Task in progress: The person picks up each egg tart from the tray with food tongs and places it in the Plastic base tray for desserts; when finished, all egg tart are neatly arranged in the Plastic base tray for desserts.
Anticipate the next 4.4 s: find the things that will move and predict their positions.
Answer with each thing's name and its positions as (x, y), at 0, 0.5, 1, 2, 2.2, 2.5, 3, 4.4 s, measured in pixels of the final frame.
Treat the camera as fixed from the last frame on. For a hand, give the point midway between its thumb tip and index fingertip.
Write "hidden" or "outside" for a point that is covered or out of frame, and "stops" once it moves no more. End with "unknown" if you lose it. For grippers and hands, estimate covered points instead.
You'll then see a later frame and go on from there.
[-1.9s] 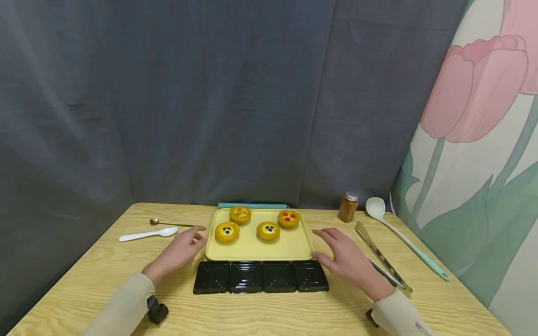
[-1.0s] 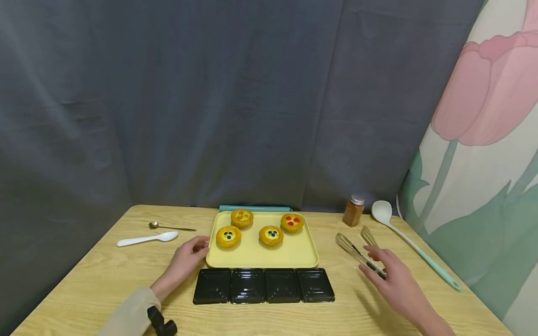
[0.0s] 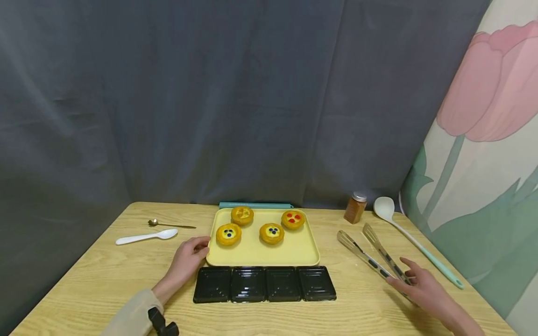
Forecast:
metal food tongs: (377, 260) (377, 260) (377, 260) (372, 255) (371, 255) (371, 254) (370, 250) (330, 240)
right hand: (400, 266) (396, 264) (392, 260) (387, 259) (387, 259) (388, 259) (389, 256) (351, 248)

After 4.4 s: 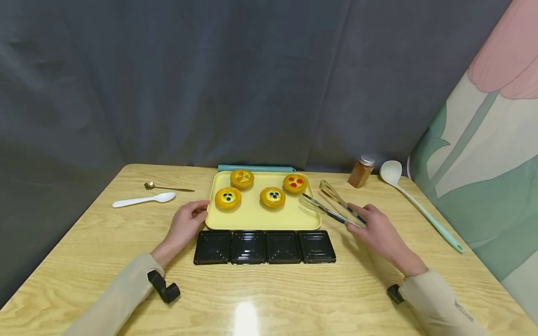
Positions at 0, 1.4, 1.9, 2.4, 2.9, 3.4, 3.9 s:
metal food tongs: (335, 207) (319, 196) stops
right hand: (354, 213) (337, 201) stops

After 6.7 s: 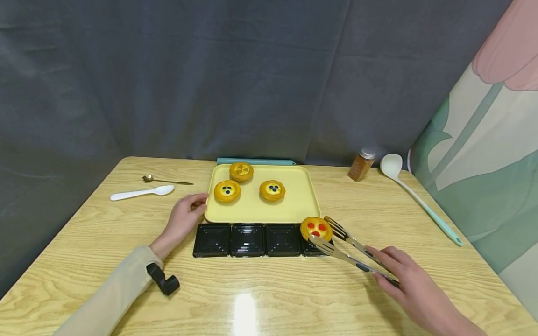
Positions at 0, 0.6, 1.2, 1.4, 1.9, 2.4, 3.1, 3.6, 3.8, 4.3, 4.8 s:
metal food tongs: (352, 251) (353, 244) (336, 222) (328, 217) (311, 206) (304, 201) (297, 199) stops
right hand: (374, 260) (377, 253) (359, 229) (349, 223) (333, 212) (324, 207) (317, 205) (315, 205) (315, 204) (316, 203) (319, 206)

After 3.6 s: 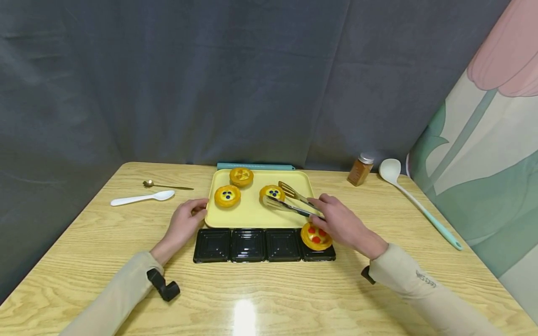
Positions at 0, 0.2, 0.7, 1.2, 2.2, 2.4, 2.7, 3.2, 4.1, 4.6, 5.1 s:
metal food tongs: (295, 203) (295, 203) (296, 201) (298, 205) (313, 234) (313, 239) (313, 243) (312, 247) (310, 232) (299, 211) (286, 196)
egg tart with blueberries: (272, 196) (272, 196) (271, 194) (273, 195) (280, 221) (280, 226) (280, 232) (279, 237) stops
right hand: (315, 209) (315, 209) (316, 208) (319, 211) (335, 240) (337, 245) (337, 250) (337, 254) (335, 241) (322, 220) (308, 204)

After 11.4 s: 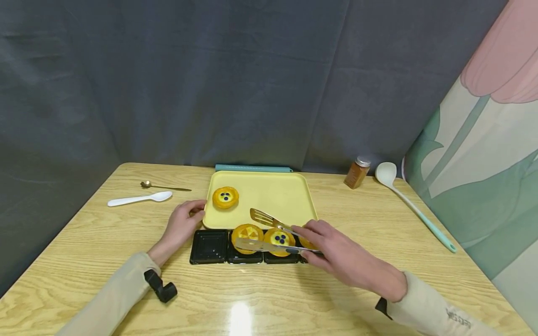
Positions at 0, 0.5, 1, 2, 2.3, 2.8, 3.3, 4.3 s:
metal food tongs: (276, 236) (272, 220) (261, 202) (248, 198) (246, 198) (248, 196) (248, 199) (242, 238)
egg tart with blueberries: (225, 198) (225, 198) (225, 198) (225, 198) (225, 198) (226, 196) (222, 197) (210, 239)
right hand: (301, 241) (297, 226) (285, 209) (267, 201) (266, 202) (267, 201) (270, 207) (266, 240)

